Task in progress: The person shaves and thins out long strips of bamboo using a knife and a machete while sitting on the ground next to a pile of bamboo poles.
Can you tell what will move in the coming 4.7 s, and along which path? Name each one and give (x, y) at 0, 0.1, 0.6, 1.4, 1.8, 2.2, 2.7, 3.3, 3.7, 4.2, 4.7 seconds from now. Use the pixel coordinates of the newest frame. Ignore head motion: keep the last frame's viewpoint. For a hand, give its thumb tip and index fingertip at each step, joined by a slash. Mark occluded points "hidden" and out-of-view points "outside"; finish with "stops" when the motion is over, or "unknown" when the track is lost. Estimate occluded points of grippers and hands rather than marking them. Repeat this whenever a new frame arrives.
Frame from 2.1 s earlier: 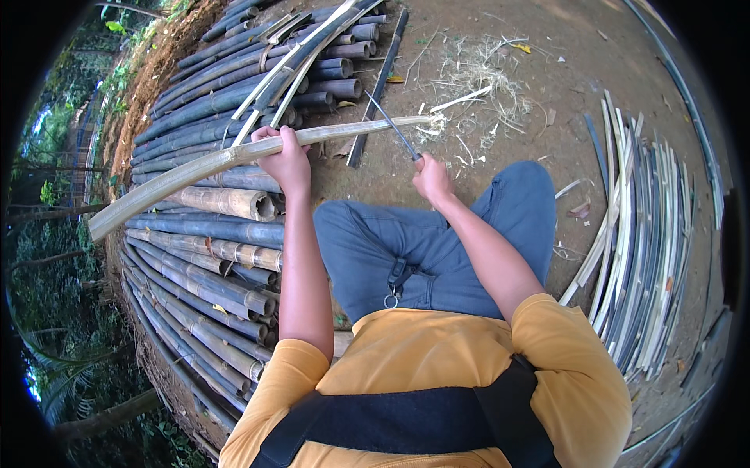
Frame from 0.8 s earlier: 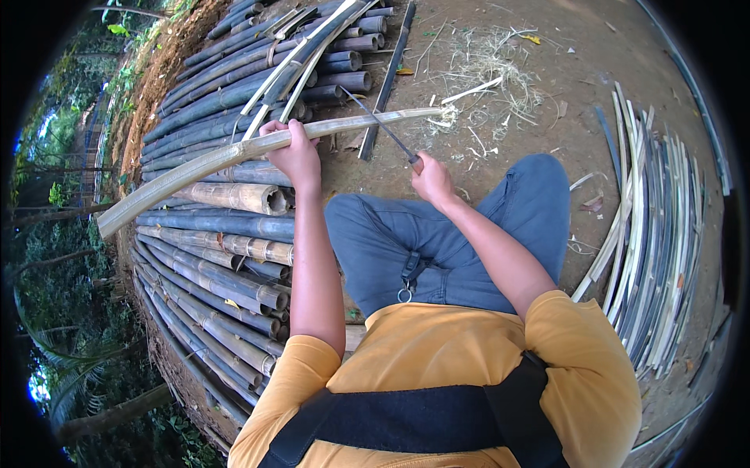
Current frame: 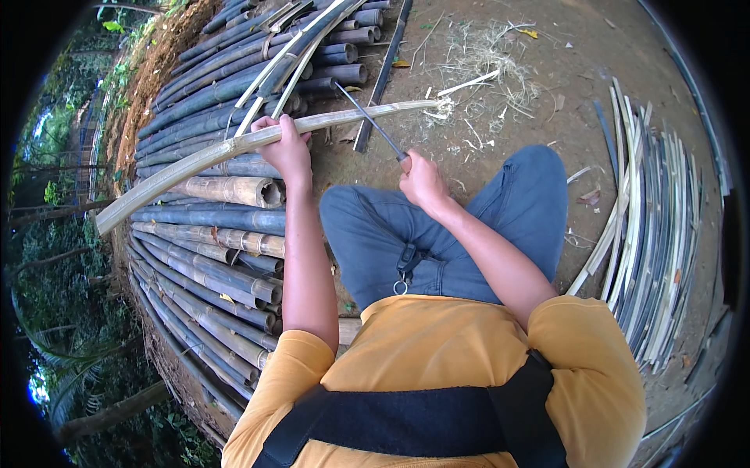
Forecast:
long pale bamboo strip: (307, 124) (307, 126) (306, 127) (325, 117) (315, 122) (322, 124) (323, 122) (320, 123) (318, 121) (322, 118) (325, 114)
long dark-bladed knife: (374, 123) (368, 128) (363, 130) (393, 131) (376, 131) (381, 133) (393, 135) (391, 137) (404, 134) (425, 134) (414, 128)
left hand: (287, 115)/(279, 122) (286, 118)/(278, 125) (285, 120)/(279, 126) (302, 108)/(298, 116) (292, 115)/(288, 122) (299, 113)/(295, 121) (301, 113)/(298, 120) (297, 115)/(294, 123) (296, 113)/(292, 121) (302, 109)/(298, 116) (303, 106)/(299, 113)
right hand: (407, 168)/(409, 164) (405, 169)/(408, 166) (405, 169)/(408, 168) (425, 171)/(427, 172) (413, 172)/(418, 173) (422, 178)/(425, 176) (425, 180)/(430, 181) (431, 175)/(436, 175) (431, 173)/(436, 172) (445, 167)/(450, 168) (437, 182)/(441, 179)

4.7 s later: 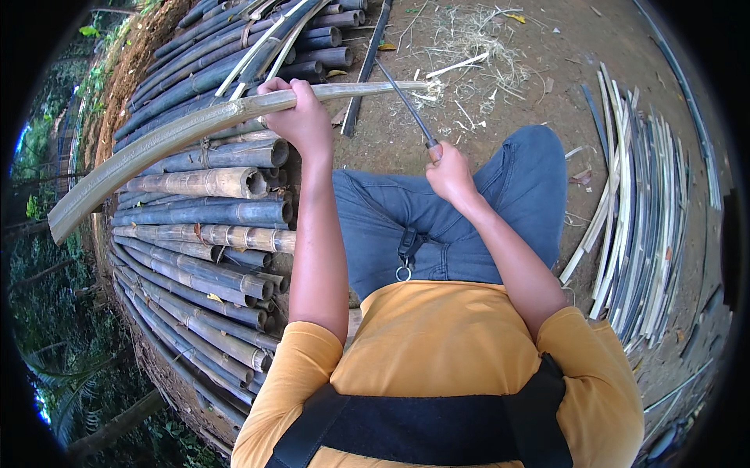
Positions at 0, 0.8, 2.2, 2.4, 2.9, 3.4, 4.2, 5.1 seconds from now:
long pale bamboo strip: (320, 91) (319, 92) (317, 94) (313, 97) (311, 98) (301, 103) (309, 102) (316, 96)
long dark-bladed knife: (409, 108) (406, 114) (386, 105) (404, 105) (401, 103) (386, 104) (410, 104) (414, 104)
left hand: (296, 82)/(291, 90) (293, 83)/(288, 90) (284, 87)/(278, 93) (286, 89)/(280, 95) (286, 85)/(278, 92) (275, 95)/(264, 103) (283, 93)/(275, 100) (289, 81)/(277, 93)
right hand: (434, 162)/(438, 159) (438, 157)/(438, 156) (419, 146)/(421, 145) (428, 142)/(430, 142) (429, 140)/(431, 140) (415, 141)/(418, 140) (427, 137)/(430, 138) (429, 144)/(433, 142)

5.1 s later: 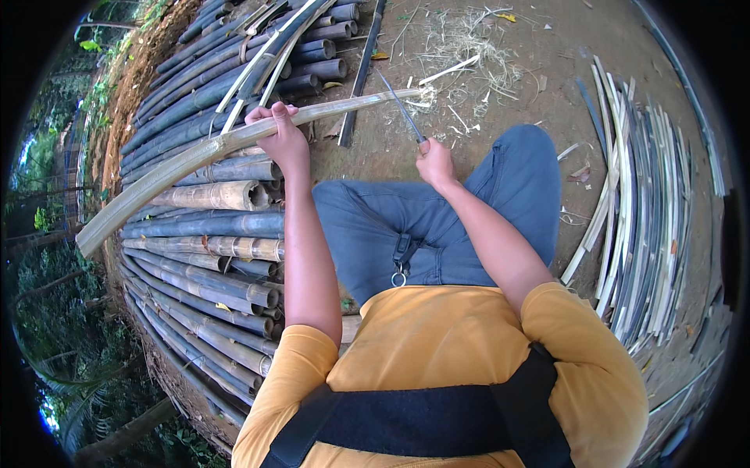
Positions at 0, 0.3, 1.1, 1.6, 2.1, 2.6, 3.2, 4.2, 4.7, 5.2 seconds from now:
long pale bamboo strip: (302, 115) (302, 116) (286, 127) (292, 125) (292, 129) (294, 130) (295, 130) (294, 133) (297, 130) (291, 133)
long dark-bladed knife: (404, 112) (421, 115) (391, 115) (395, 111) (385, 111) (385, 113) (375, 116) (381, 113) (393, 110) (393, 112)
left hand: (276, 102)/(267, 114) (295, 108)/(265, 115) (290, 123)/(260, 127) (292, 123)/(260, 124) (291, 125)/(261, 128) (290, 131)/(260, 133) (290, 131)/(260, 132) (291, 135)/(261, 135) (295, 133)/(265, 134) (285, 138)/(257, 139)

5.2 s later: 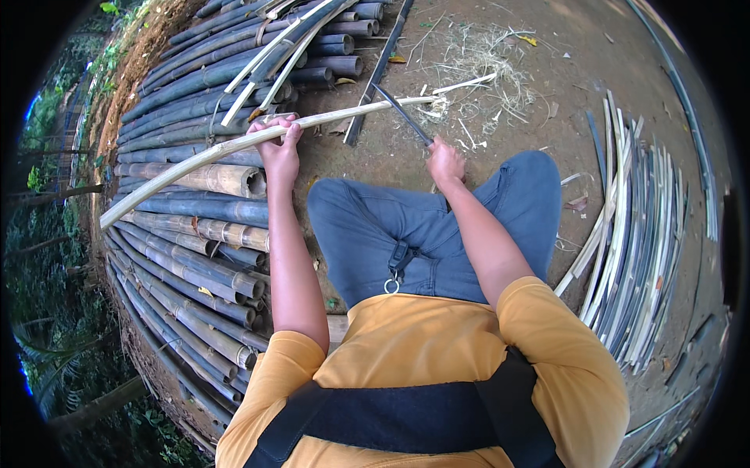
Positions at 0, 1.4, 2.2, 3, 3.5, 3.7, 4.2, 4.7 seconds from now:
long pale bamboo strip: (305, 123) (305, 124) (313, 133) (320, 133) (321, 136) (320, 139) (317, 145) (310, 140)
long dark-bladed knife: (407, 118) (447, 123) (415, 119) (394, 121) (399, 120) (427, 119) (418, 119) (405, 115)
left hand: (298, 127)/(269, 124) (299, 127)/(269, 125) (303, 138)/(288, 136) (311, 144)/(297, 139) (311, 151)/(305, 143) (308, 154)/(304, 150) (304, 156)/(298, 156) (296, 151)/(288, 149)
right hand: (431, 149)/(435, 147) (451, 146)/(455, 149) (432, 151)/(435, 149) (429, 153)/(431, 149) (431, 149)/(433, 148) (443, 146)/(446, 146) (439, 146)/(442, 146) (435, 144)/(438, 143)

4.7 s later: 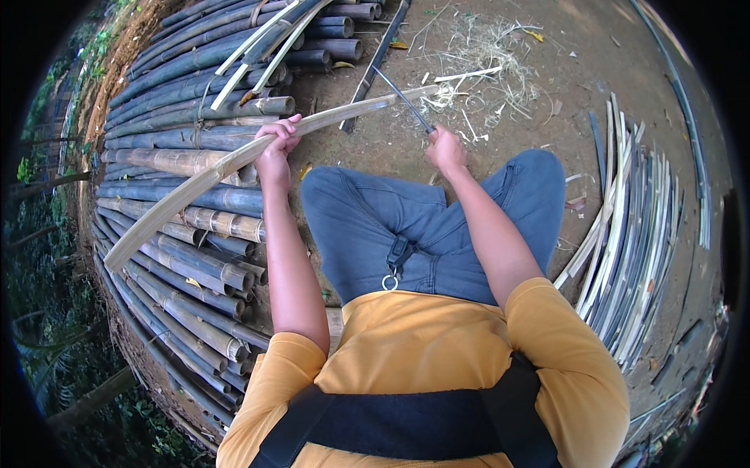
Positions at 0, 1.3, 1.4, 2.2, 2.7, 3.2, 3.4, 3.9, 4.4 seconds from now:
long dark-bladed knife: (407, 102) (438, 101) (453, 98) (407, 98) (414, 89) (412, 90) (439, 102) (445, 101) (416, 97)
left hand: (291, 137)/(283, 134) (280, 131)/(271, 128) (282, 131)/(273, 128) (277, 133)/(266, 128) (274, 139)/(263, 132) stops
right hand: (437, 134)/(439, 133) (450, 120)/(453, 121) (459, 119)/(462, 121) (433, 127)/(434, 125) (435, 125)/(440, 124) (434, 126)/(438, 126) (445, 127)/(449, 128) (454, 125)/(457, 128) (435, 128)/(438, 129)

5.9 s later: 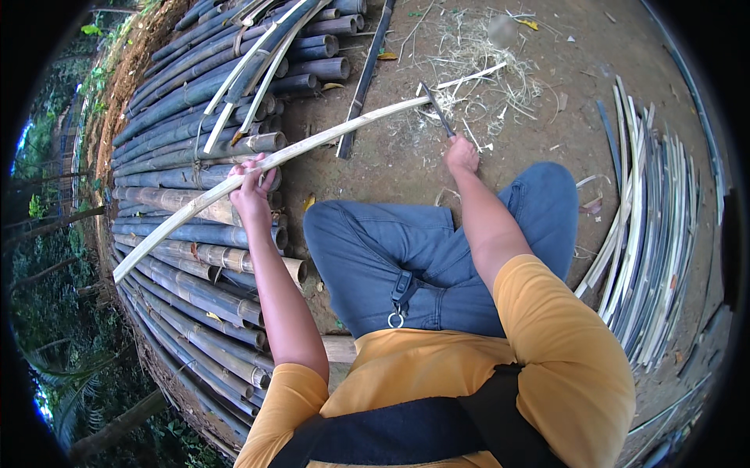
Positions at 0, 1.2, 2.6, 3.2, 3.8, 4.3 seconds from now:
long dark-bladed knife: (439, 112) (394, 118) (422, 115) (402, 118) (425, 103) (446, 114)
left hand: (258, 169)/(246, 167) (266, 187)/(257, 181) (275, 181)/(264, 190) (273, 178)/(259, 186) (275, 181)/(261, 192) (276, 185)/(262, 197)
right hand: (450, 141)/(454, 140) (430, 142)/(432, 142) (451, 133)/(458, 137) (441, 142)/(443, 143) (452, 126)/(455, 128) (462, 131)/(467, 134)

